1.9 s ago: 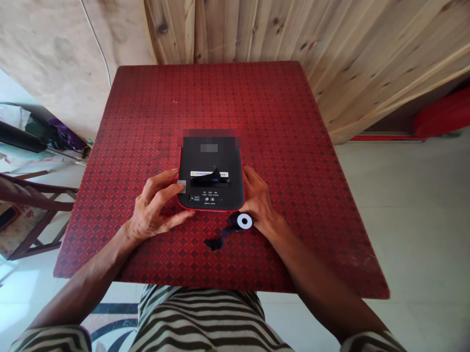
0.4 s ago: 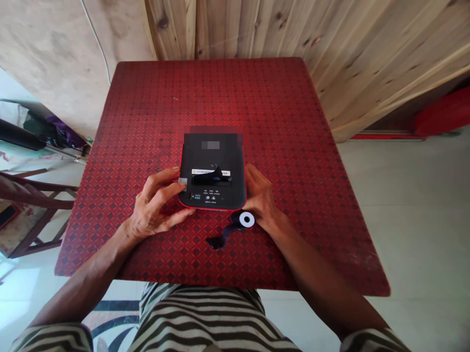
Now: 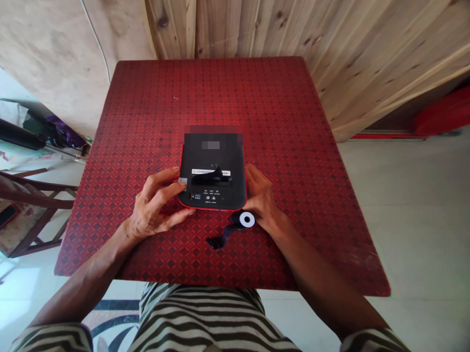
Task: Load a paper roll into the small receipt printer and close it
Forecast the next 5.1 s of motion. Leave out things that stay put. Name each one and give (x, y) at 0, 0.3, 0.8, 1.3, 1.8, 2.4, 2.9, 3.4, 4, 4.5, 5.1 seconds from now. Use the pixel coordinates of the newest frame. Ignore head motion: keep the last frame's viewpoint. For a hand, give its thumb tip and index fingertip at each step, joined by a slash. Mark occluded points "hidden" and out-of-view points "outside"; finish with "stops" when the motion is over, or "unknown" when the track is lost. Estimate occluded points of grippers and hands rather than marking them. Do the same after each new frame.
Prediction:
black and red receipt printer lid: (212, 156) (212, 156) (212, 156) (212, 156) (212, 156) (216, 152) (215, 119) stops
black paper roll with white end: (242, 219) (242, 219) (242, 219) (242, 219) (242, 219) (242, 219) (242, 219) (242, 219) (242, 219) (242, 219) (252, 229)
black paper roll with white end: hidden hidden hidden hidden hidden hidden (207, 170) (204, 165) (285, 129) (256, 150) (256, 150)
left hand: (193, 209)/(187, 186) (193, 209)/(187, 186) (192, 208)/(186, 184) (192, 210)/(185, 185) (192, 209)/(185, 185) (200, 213)/(188, 185) (196, 209)/(184, 185) (194, 211)/(187, 183) (195, 208)/(185, 178) stops
right hand: (231, 181)/(228, 180) (231, 180)/(229, 181) (228, 185)/(229, 179) (228, 190)/(230, 181) (228, 186)/(228, 178) (229, 182)/(232, 182) (248, 167)/(239, 165) (205, 163)/(203, 165) (270, 141)/(277, 128) (254, 160)/(264, 145) (247, 232)/(244, 218)

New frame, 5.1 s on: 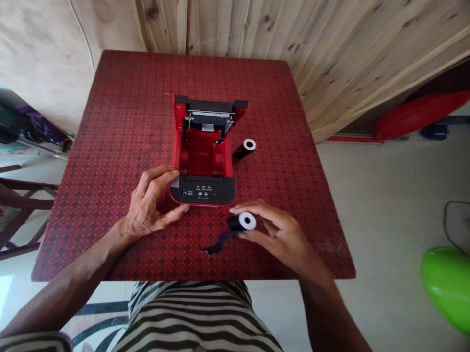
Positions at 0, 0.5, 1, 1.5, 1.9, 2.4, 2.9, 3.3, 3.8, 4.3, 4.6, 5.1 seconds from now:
black and red receipt printer lid: (209, 113) (209, 113) (209, 113) (209, 113) (209, 112) (204, 148) stops
black paper roll with white end: (242, 222) (204, 159) (204, 163) (200, 163) (200, 163) hidden hidden hidden hidden hidden hidden hidden
left hand: (189, 205)/(179, 172) (187, 206)/(174, 169) (188, 206)/(175, 168) (181, 207)/(169, 167) (185, 114)/(183, 66) (198, 217)/(203, 161) (200, 216)/(204, 164) (189, 207)/(180, 174) (184, 206)/(175, 179) stops
right hand: (237, 225)/(234, 212) (202, 163)/(200, 165) (200, 162)/(199, 164) (202, 182)/(196, 170) (211, 179)/(204, 183) (214, 183)/(207, 183) (219, 185)/(210, 182) (241, 172)/(234, 173) (227, 187)/(219, 182) (227, 182)/(223, 182) stops

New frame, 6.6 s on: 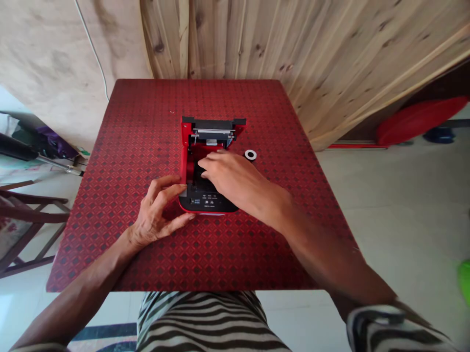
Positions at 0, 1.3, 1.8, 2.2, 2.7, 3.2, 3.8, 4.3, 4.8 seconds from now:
black paper roll with white end: (205, 173) (278, 215) (242, 226) stops
black paper roll with white end: (248, 156) (248, 156) (248, 156) (248, 157) (244, 184) (209, 172) stops
right hand: (206, 169)/(202, 174) (267, 225)/(273, 209) (251, 224)/(249, 207) (241, 164)/(244, 149) (248, 189)/(231, 169) (211, 171)/(205, 173) (215, 181)/(196, 167) (216, 187)/(211, 177) (209, 194)/(207, 185)

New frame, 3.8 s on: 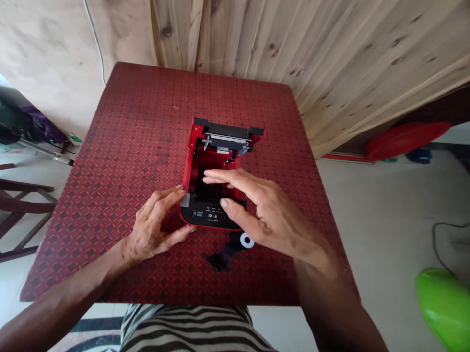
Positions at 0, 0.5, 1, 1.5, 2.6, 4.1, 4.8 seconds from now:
black and red receipt printer lid: (225, 137) (225, 137) (225, 137) (225, 137) (219, 170) (226, 139) (226, 139)
left hand: (192, 223)/(184, 191) (195, 224)/(187, 193) (195, 227)/(188, 193) (193, 228)/(193, 201) (210, 242)/(221, 190) (190, 225)/(190, 198) (192, 223)/(190, 199)
right hand: (221, 194)/(202, 176) (222, 200)/(218, 190) (213, 207)/(211, 196) (220, 206)/(220, 210) (230, 214)/(217, 214) (240, 190)/(228, 183) (240, 190)/(229, 183)

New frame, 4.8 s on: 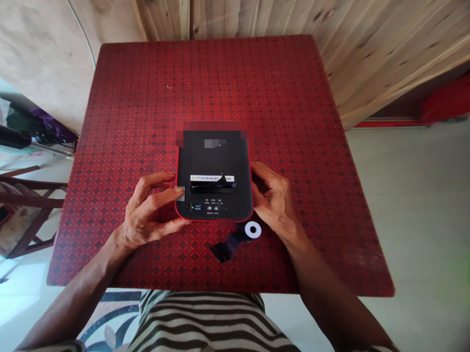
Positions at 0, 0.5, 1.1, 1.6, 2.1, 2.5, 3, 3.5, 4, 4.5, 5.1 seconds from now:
black and red receipt printer lid: (213, 156) (213, 156) (213, 156) (213, 156) (213, 156) (213, 156) (213, 156) (213, 156) (213, 156) (213, 156) (217, 119)
black paper roll with white end: (248, 230) (248, 230) (248, 230) (248, 230) (248, 230) (248, 230) (252, 233) (211, 168) (212, 167) (207, 172) (207, 172)
black paper roll with white end: (207, 173) (207, 173) (208, 165) (220, 168) (266, 157) stops
left hand: (189, 215)/(182, 191) (188, 216)/(183, 193) (187, 219)/(185, 193) (187, 216)/(184, 193) (188, 215)/(184, 192) (189, 215)/(186, 193) (190, 217)/(187, 192) (188, 217)/(184, 191) (188, 218)/(185, 192) (187, 219)/(184, 192) (200, 138)/(198, 77)
right hand: (242, 176)/(229, 169) (241, 176)/(230, 166) (205, 161)/(198, 167) (218, 172)/(213, 166) (261, 161)/(267, 152) (281, 193)/(283, 181) (253, 240)/(249, 225) (215, 171)/(206, 170) (209, 167)/(205, 166) (209, 192)/(200, 190) (222, 192)/(209, 199)

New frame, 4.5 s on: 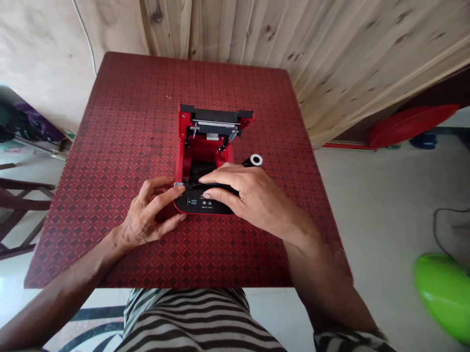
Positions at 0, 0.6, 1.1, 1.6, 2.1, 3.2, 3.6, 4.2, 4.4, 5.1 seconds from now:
black and red receipt printer lid: (214, 122) (216, 125) (209, 156) stops
left hand: (183, 215)/(183, 187) (202, 138)/(203, 91) (198, 229)/(210, 174) (200, 223)/(207, 176) (186, 215)/(182, 188) stops
right hand: (205, 188)/(197, 187) (217, 187)/(205, 194) (218, 195)/(205, 199) (214, 196)/(206, 196) (236, 193)/(229, 189) (232, 197)/(223, 191) (231, 198)/(223, 191) (231, 197)/(223, 188) (245, 185)/(237, 180) (202, 170)/(197, 168)

